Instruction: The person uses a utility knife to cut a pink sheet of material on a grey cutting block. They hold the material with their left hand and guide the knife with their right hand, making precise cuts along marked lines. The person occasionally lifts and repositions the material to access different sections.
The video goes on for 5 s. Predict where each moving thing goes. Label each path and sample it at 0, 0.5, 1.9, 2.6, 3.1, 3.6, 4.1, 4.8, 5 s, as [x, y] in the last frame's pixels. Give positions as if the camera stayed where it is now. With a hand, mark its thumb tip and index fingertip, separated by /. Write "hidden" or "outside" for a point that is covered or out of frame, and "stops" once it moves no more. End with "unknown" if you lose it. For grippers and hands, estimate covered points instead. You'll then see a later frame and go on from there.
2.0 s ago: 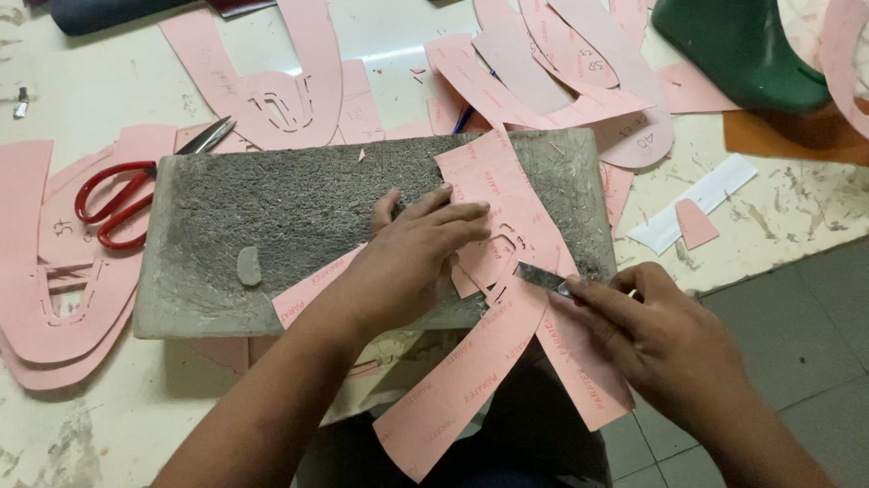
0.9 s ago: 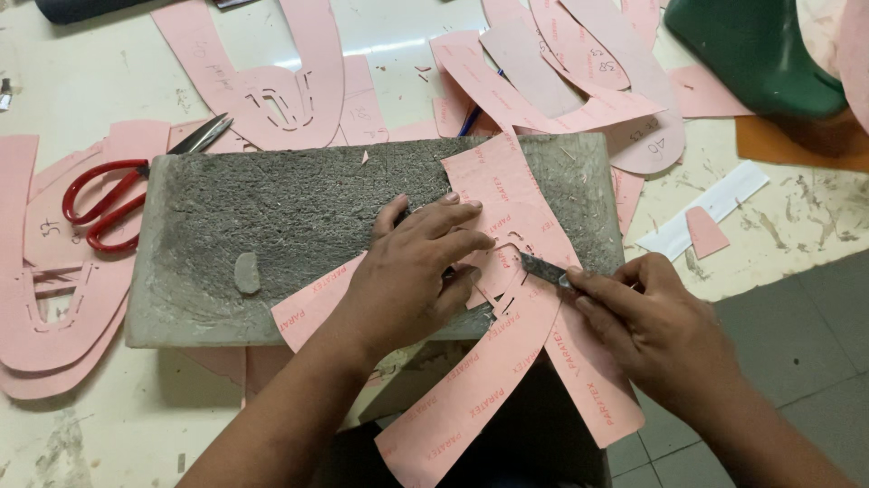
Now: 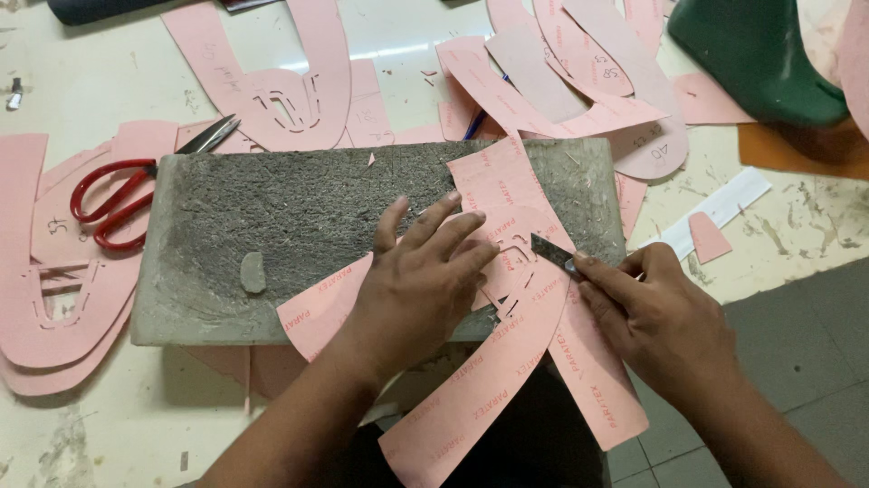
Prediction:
pink U-shaped pattern piece: [536, 296] [544, 227] [524, 221] stops
red utility knife: [587, 271] [628, 273] [620, 277] [599, 270] [600, 270] [601, 279] [601, 286] [592, 294] [592, 296]
left hand: [477, 280]/[489, 250] [455, 379]/[499, 344] [481, 319]/[487, 300] [483, 320]/[491, 288] [486, 322]/[488, 295] [485, 320]/[488, 294] [486, 321]/[491, 294] [480, 318]/[481, 296] [481, 320]/[482, 296]
right hand: [579, 297]/[580, 262] [620, 299]/[623, 253] [623, 292]/[615, 259] [591, 288]/[583, 260] [593, 290]/[585, 260] [591, 300]/[584, 271] [590, 303]/[585, 277] [583, 313]/[578, 283] [584, 318]/[580, 291]

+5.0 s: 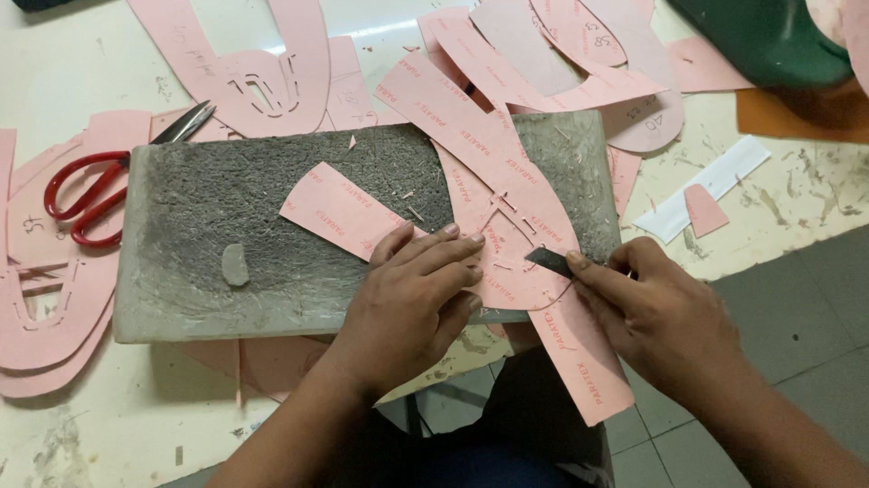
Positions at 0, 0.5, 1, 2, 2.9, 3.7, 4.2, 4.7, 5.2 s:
pink U-shaped pattern piece: [519, 205] [520, 204] [521, 203] [563, 211] [504, 254] [474, 279] [529, 254] [532, 257] [535, 259]
red utility knife: [588, 274] [589, 279] [582, 312] [641, 263] [550, 288] [610, 284] [581, 232] stops
left hand: [475, 303]/[475, 279] [476, 303]/[477, 278] [475, 298]/[472, 261] [515, 342]/[512, 308] [481, 312]/[479, 268] [475, 297]/[479, 281] [448, 284]/[387, 200] [457, 255]/[453, 206] [480, 272]/[454, 209]
right hand: [580, 296]/[576, 270] [580, 299]/[571, 268] [575, 336]/[562, 304] [587, 268]/[592, 259] [537, 306]/[534, 257] [607, 297]/[597, 266] [569, 246]/[570, 216] [568, 248]/[563, 222] [572, 254]/[562, 231]

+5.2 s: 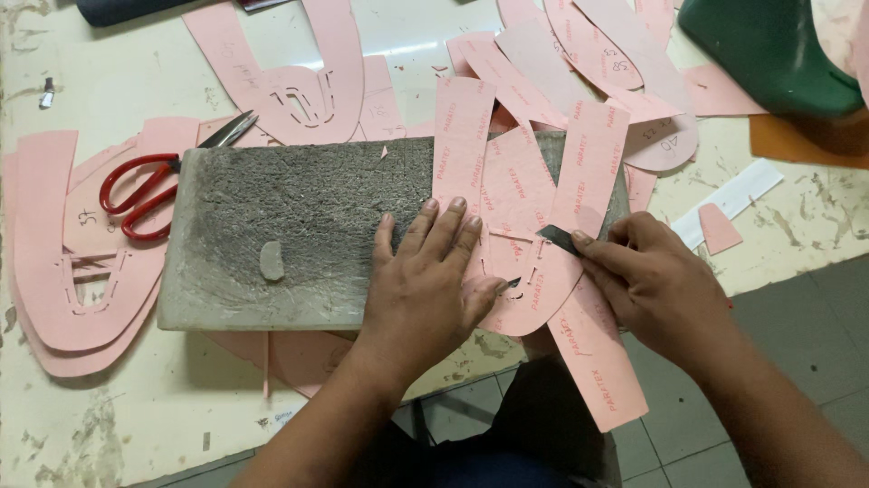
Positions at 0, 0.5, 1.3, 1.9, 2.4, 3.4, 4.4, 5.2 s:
pink U-shaped pattern piece: [550, 271] [551, 273] [553, 277] [554, 256] [555, 254] [559, 245] [592, 236] [603, 270]
red utility knife: [595, 253] [594, 261] [587, 264] [601, 251] [588, 244] [588, 286] [620, 288] [649, 361]
left hand: [496, 282]/[473, 221] [494, 285]/[471, 225] [508, 345]/[465, 225] [504, 290]/[484, 224] [499, 286]/[486, 222] [487, 272]/[488, 220] [565, 331]/[536, 261] [569, 358]/[560, 307]
right hand: [586, 269]/[577, 246] [589, 276]/[578, 254] [582, 277]/[566, 252] [600, 262]/[590, 237] [580, 255]/[574, 231] [571, 305]/[559, 274] [614, 322]/[589, 277] [631, 380]/[631, 343]

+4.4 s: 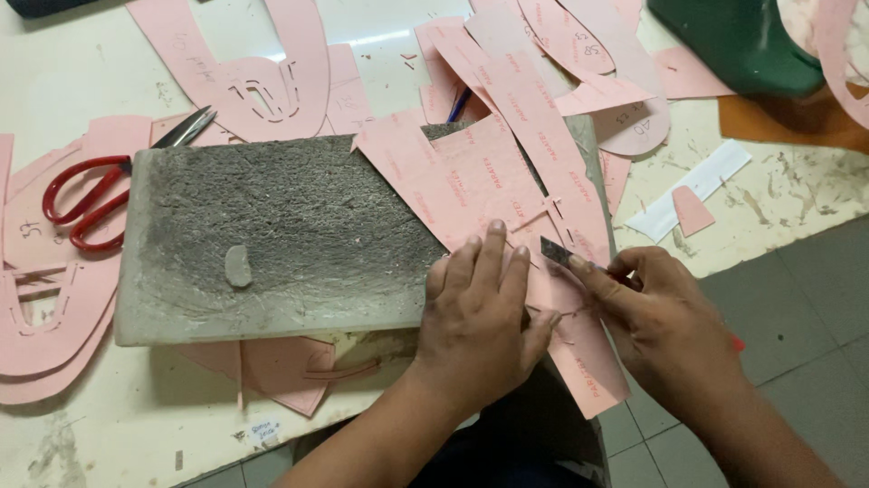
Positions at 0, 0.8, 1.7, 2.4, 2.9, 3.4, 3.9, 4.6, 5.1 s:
pink U-shaped pattern piece: [570, 224] [582, 257] [581, 257] [579, 265] [574, 260] [573, 261] [597, 260] [599, 291] [598, 290]
red utility knife: [600, 274] [631, 345] [629, 341] [629, 329] [631, 330] [632, 316] [628, 332] [612, 359] [605, 354]
left hand: [549, 320]/[516, 252] [553, 347]/[542, 296] [543, 344]/[534, 305] [546, 370]/[520, 326] [533, 357]/[511, 329] [534, 361]/[513, 330] [544, 334]/[547, 277] [546, 395]/[539, 330] [541, 392]/[537, 328]
right hand: [596, 308]/[570, 264] [614, 364]/[613, 327] [620, 352]/[617, 321] [612, 345]/[608, 317] [620, 347]/[610, 316] [622, 336]/[613, 305] [620, 345]/[616, 311] [601, 378]/[596, 343] [595, 376]/[589, 339]

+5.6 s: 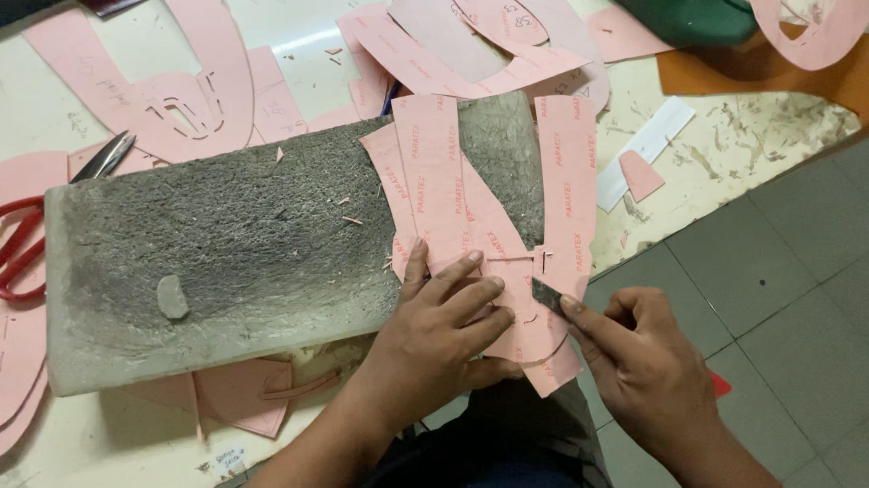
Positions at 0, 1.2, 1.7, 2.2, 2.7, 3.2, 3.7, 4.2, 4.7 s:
pink U-shaped pattern piece: [565, 267] [560, 292] [560, 290] [561, 280] [559, 284] [560, 290] [561, 276] [563, 283] [555, 239]
red utility knife: [584, 316] [585, 293] [583, 288] [630, 269] [597, 281] [594, 290] [632, 305] [635, 312] [630, 335]
left hand: [516, 379]/[505, 320] [510, 384]/[504, 327] [513, 385]/[504, 328] [509, 381]/[501, 325] [511, 381]/[501, 324] [513, 380]/[501, 317] [521, 375]/[500, 314] [478, 326]/[455, 296] [454, 285]/[453, 262]
right hand: [573, 340]/[570, 307] [578, 317]/[570, 283] [574, 308]/[570, 279] [611, 288]/[609, 240] [599, 295]/[580, 262] [596, 311]/[579, 274] [603, 324]/[616, 252] [594, 305]/[620, 261] [587, 329]/[589, 285]

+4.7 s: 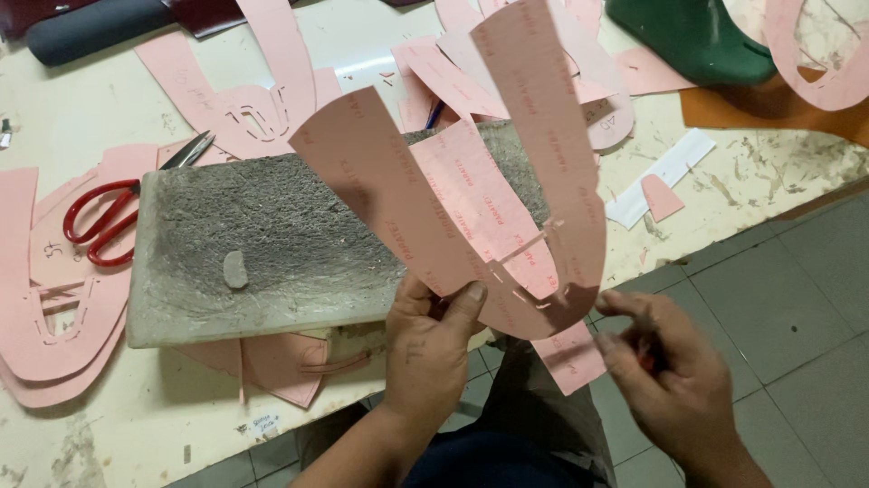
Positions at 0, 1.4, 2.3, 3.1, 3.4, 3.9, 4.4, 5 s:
pink U-shaped pattern piece: [576, 251] [516, 210] [509, 208] [503, 219] [502, 218] [505, 221] [506, 231] [507, 241]
red utility knife: [646, 352] [572, 295] [571, 296] [568, 300] [567, 300] [569, 300] [572, 305] [574, 308]
left hand: [478, 287]/[478, 266] [462, 305]/[475, 296] [484, 325]/[474, 299] [493, 331]/[479, 301] [492, 335]/[480, 300] [490, 338]/[480, 304] [497, 348]/[478, 338] [500, 349]/[484, 343]
right hand: [603, 344]/[607, 302] [566, 321]/[571, 274] [565, 319]/[565, 276] [562, 327]/[564, 281] [562, 321]/[560, 274] [566, 320]/[562, 278] [566, 331]/[562, 286] [567, 333]/[561, 285]

